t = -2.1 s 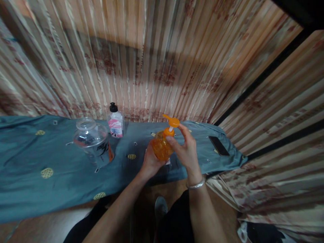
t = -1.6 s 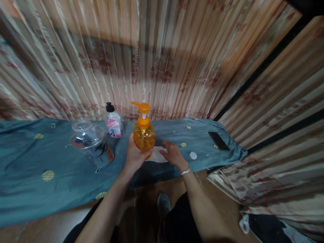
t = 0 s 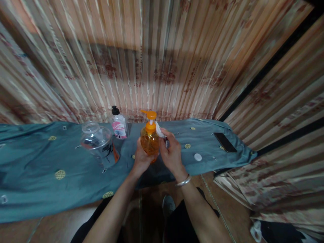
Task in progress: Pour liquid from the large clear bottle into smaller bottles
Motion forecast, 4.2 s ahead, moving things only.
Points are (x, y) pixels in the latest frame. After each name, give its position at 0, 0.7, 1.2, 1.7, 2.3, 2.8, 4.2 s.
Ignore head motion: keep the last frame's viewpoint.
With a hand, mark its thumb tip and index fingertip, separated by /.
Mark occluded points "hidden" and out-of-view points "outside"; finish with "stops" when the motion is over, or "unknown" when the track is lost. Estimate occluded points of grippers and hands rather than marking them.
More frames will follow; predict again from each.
orange pump bottle: (150, 140) (149, 144) (150, 140) (152, 142) (159, 143) (159, 142) (158, 138)
white tissue: (159, 131) (159, 133) (160, 133) (160, 135) (169, 133) stops
right hand: (161, 138)/(156, 131) (163, 144)/(158, 132) (161, 145)/(156, 132) (160, 148)/(156, 134) (171, 144)/(167, 133) stops

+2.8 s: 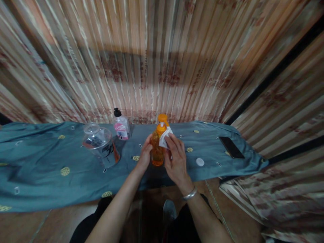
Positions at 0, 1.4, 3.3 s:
left hand: (154, 144)/(157, 133) (161, 150)/(156, 138) unknown

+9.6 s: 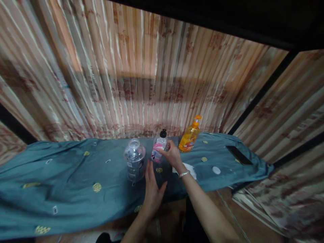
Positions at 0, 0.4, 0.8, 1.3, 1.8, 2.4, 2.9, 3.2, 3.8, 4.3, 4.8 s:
small clear bottle with pink label: (159, 149) (161, 167) (168, 176) stops
black bottle cap: (163, 134) (163, 150) (176, 158) stops
left hand: (163, 180)/(152, 162) (166, 179)/(149, 160) (169, 189)/(157, 166) stops
right hand: (156, 149)/(163, 144) (158, 172)/(164, 164) (171, 162)/(172, 157) (171, 159)/(169, 158) (172, 161)/(174, 155) (171, 160)/(173, 156) (173, 158)/(173, 156) (173, 158)/(173, 152) (171, 161)/(174, 156) stops

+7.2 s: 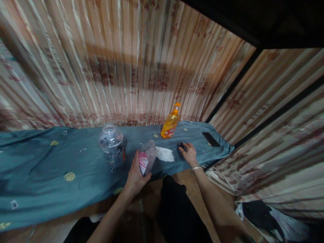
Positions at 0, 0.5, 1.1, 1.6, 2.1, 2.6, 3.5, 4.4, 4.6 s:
small clear bottle with pink label: (147, 159) (146, 156) (149, 157) (165, 137) (166, 142) (164, 143) (163, 143) (166, 142) (166, 143)
large clear bottle with orange and silver label: (113, 146) (113, 146) (113, 146) (113, 146) (112, 146) (113, 145) (120, 137) (129, 142) (131, 142)
left hand: (149, 171)/(138, 149) (150, 169)/(135, 149) (152, 172)/(137, 151) (125, 166)/(117, 157) (119, 162)/(96, 154) (123, 159)/(109, 153) (127, 156)/(120, 150) (127, 161)/(119, 153) (128, 161)/(119, 156)
right hand: (179, 146)/(180, 145) (170, 150)/(174, 142) (143, 172)/(145, 162) (161, 146)/(164, 140) (162, 149)/(165, 146) (159, 154)/(164, 145) (159, 153)/(163, 145) (162, 153)/(165, 146) (163, 154)/(165, 145)

